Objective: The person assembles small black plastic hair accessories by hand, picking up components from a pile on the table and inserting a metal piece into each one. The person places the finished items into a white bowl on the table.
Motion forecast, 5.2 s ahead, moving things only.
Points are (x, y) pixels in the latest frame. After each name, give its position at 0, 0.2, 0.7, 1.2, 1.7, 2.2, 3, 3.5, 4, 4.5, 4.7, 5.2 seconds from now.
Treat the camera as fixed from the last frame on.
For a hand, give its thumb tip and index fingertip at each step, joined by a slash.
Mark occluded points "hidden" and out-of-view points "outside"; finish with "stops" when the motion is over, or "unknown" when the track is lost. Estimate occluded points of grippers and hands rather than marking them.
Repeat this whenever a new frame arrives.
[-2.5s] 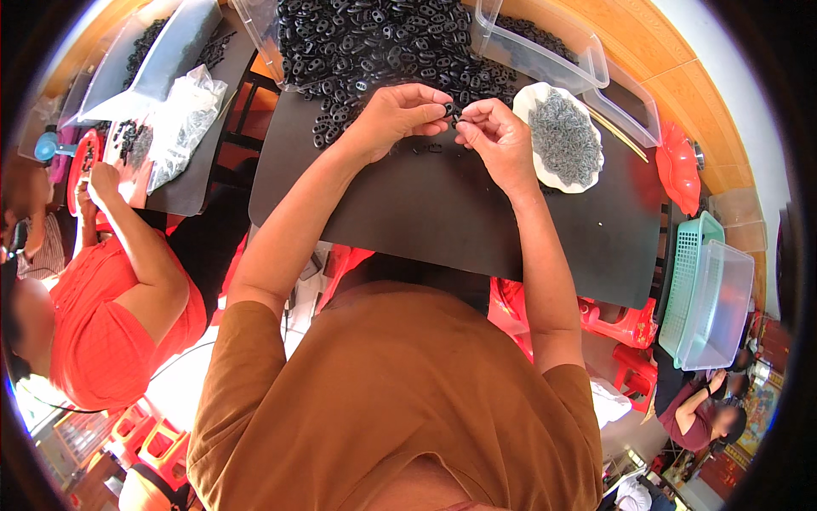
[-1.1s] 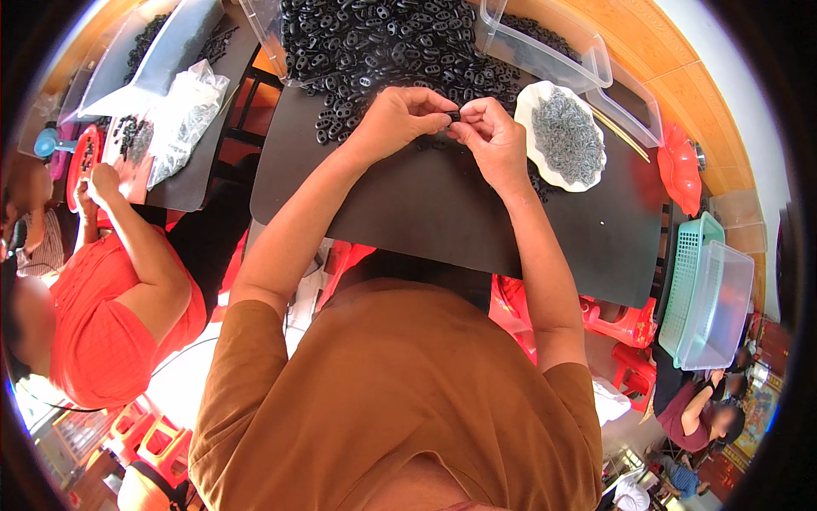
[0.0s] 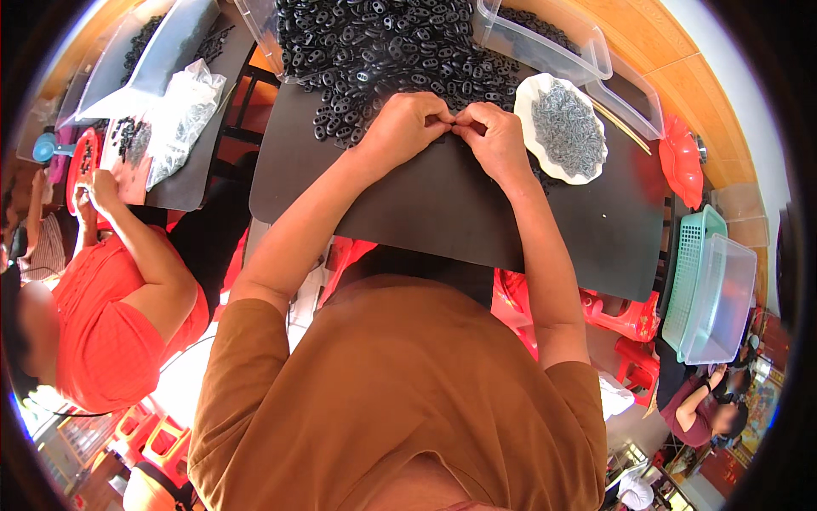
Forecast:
black oval plastic piece: (453, 124) (453, 125) (451, 125) (471, 110) (559, 2) hidden hidden hidden hidden hidden hidden hidden
small black plastic insert: (439, 139) (439, 139) (439, 139) (439, 139) (439, 139) (445, 133) (449, 84) (455, 98) (460, 99) (461, 106) stops
left hand: (445, 125)/(447, 118) (444, 126)/(447, 120) (443, 126)/(446, 121) (439, 106)/(440, 99) (434, 106)/(436, 100) (439, 136)/(443, 129) (445, 91)/(449, 85) (450, 106)/(452, 96) (453, 103)/(455, 97) (451, 109)/(455, 102) (452, 106)/(453, 91) (453, 113)/(453, 94)
right hand: (456, 129)/(463, 124) (457, 129)/(464, 126) (457, 131)/(464, 127) (476, 114)/(479, 109) (576, 15)/(585, 4) (546, 117)/(544, 105) (544, 102)/(545, 96) (462, 102)/(461, 94) (468, 102)/(468, 99) (469, 106)/(469, 103) stops

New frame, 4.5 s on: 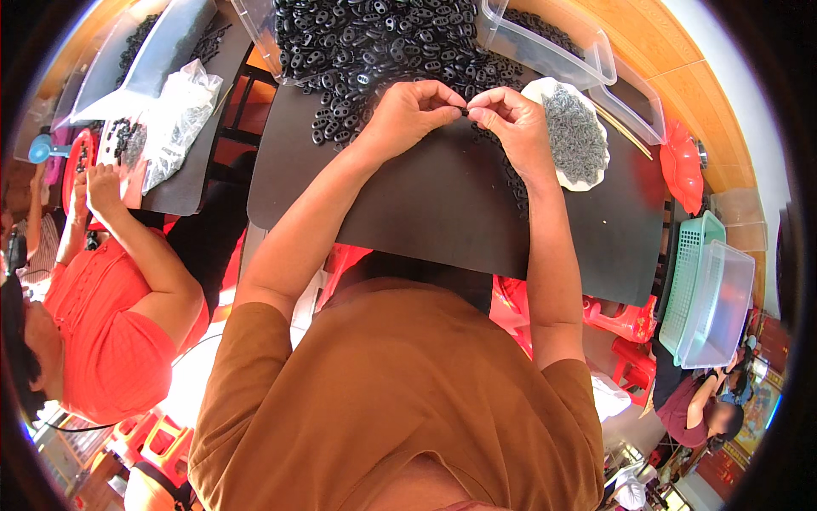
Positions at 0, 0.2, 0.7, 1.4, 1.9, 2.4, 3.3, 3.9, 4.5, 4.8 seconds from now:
small black plastic insert: (465, 111) (464, 110) (465, 115) (464, 118) (463, 119) (466, 113) (468, 103) (494, 100) stops
left hand: (454, 113)/(458, 106) (455, 111)/(456, 95) (456, 117)/(456, 98) (454, 118)/(454, 103) (458, 124)/(456, 111) (458, 116)/(455, 104) (463, 109)/(455, 100) (451, 92)/(455, 83) (452, 101)/(456, 91) (463, 92)/(467, 80)
right hand: (473, 111)/(473, 107) (474, 111)/(475, 106) (473, 116)/(473, 112) (472, 123)/(470, 113) (469, 120)/(473, 119) (477, 115)/(472, 107) (469, 108)/(470, 105) (498, 98)/(498, 98) stops

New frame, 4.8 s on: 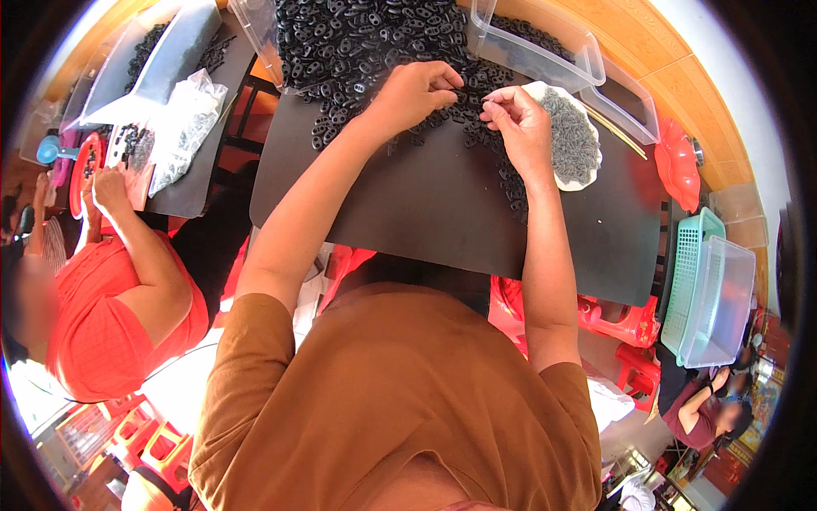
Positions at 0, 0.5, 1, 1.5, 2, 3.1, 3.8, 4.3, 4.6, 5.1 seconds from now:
small black plastic insert: (485, 103) (473, 107) (474, 106) (465, 108) (467, 109) (453, 124) stops
black oval plastic piece: (456, 89) (465, 107) (471, 106) (461, 104) (464, 105) (450, 124) stops
left hand: (453, 98)/(457, 87) (461, 112)/(463, 103) (462, 114)/(464, 105) (453, 101)/(451, 90) (455, 108)/(459, 97) (441, 121)/(446, 117) stops
right hand: (487, 104)/(487, 102) (478, 104)/(479, 101) (480, 104)/(479, 99) (468, 116)/(472, 106) (466, 118)/(474, 102) (451, 130)/(457, 115) (455, 137)/(458, 123) stops

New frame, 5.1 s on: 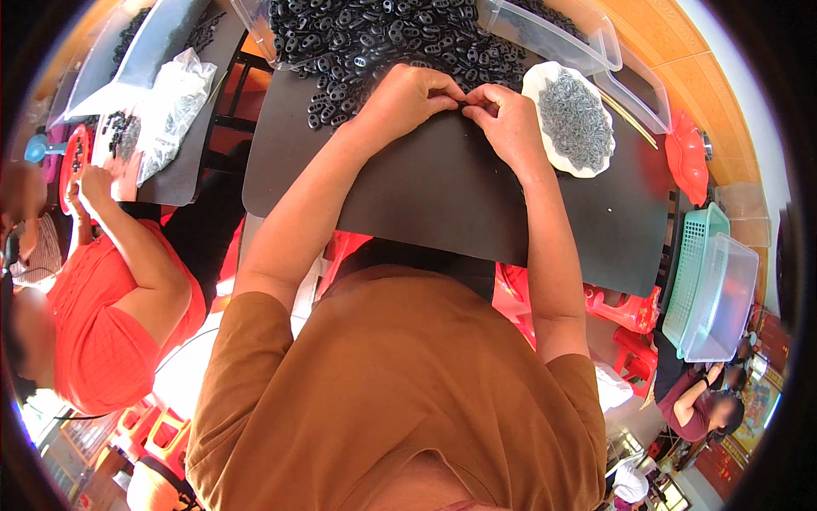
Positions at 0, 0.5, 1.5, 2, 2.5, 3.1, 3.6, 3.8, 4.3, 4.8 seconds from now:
left hand: (453, 104)/(458, 97) (450, 105)/(455, 100) (450, 103)/(455, 98) (449, 102)/(454, 95) (450, 96)/(457, 90) (454, 107)/(464, 79) stops

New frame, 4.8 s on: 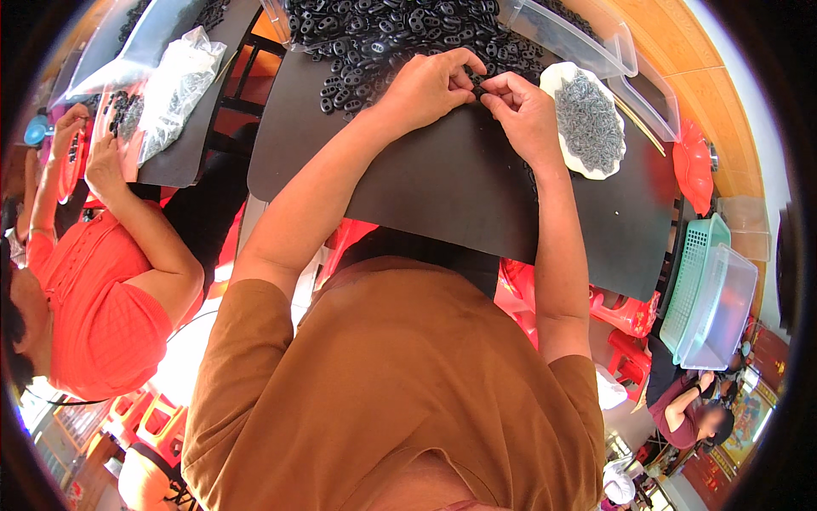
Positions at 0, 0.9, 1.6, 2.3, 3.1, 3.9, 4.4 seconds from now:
left hand: (471, 96)/(478, 74) (472, 98)/(476, 74) (470, 100)/(478, 79) (462, 95)/(466, 85) stops

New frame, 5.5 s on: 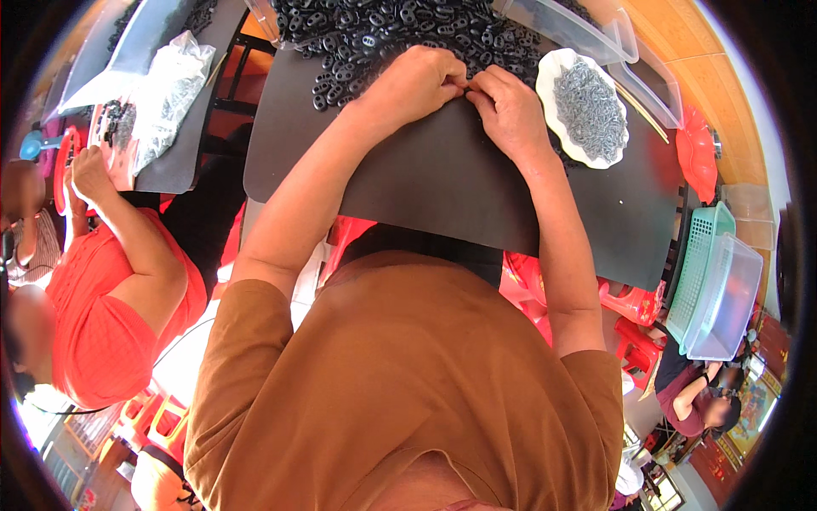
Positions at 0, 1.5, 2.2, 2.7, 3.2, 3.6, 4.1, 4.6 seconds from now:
bunch of small black plastic inserts: hidden (546, 165) (546, 165) (546, 165) (535, 146) (494, 97) (467, 102) (467, 102)
left hand: (459, 87)/(460, 80) (492, 121)/(500, 110) (465, 154)/(488, 133) (436, 163)/(451, 127) (565, 217)/(583, 196) (511, 158)/(538, 148) (511, 213)/(535, 195) (483, 202)/(506, 179)
right hand: (471, 94)/(477, 90) (557, 98)/(556, 86) (581, 98)/(580, 95) (583, 93)/(583, 88) (605, 99)/(605, 94) (609, 95)/(613, 92) (594, 90)/(599, 87) (587, 89)/(588, 89)

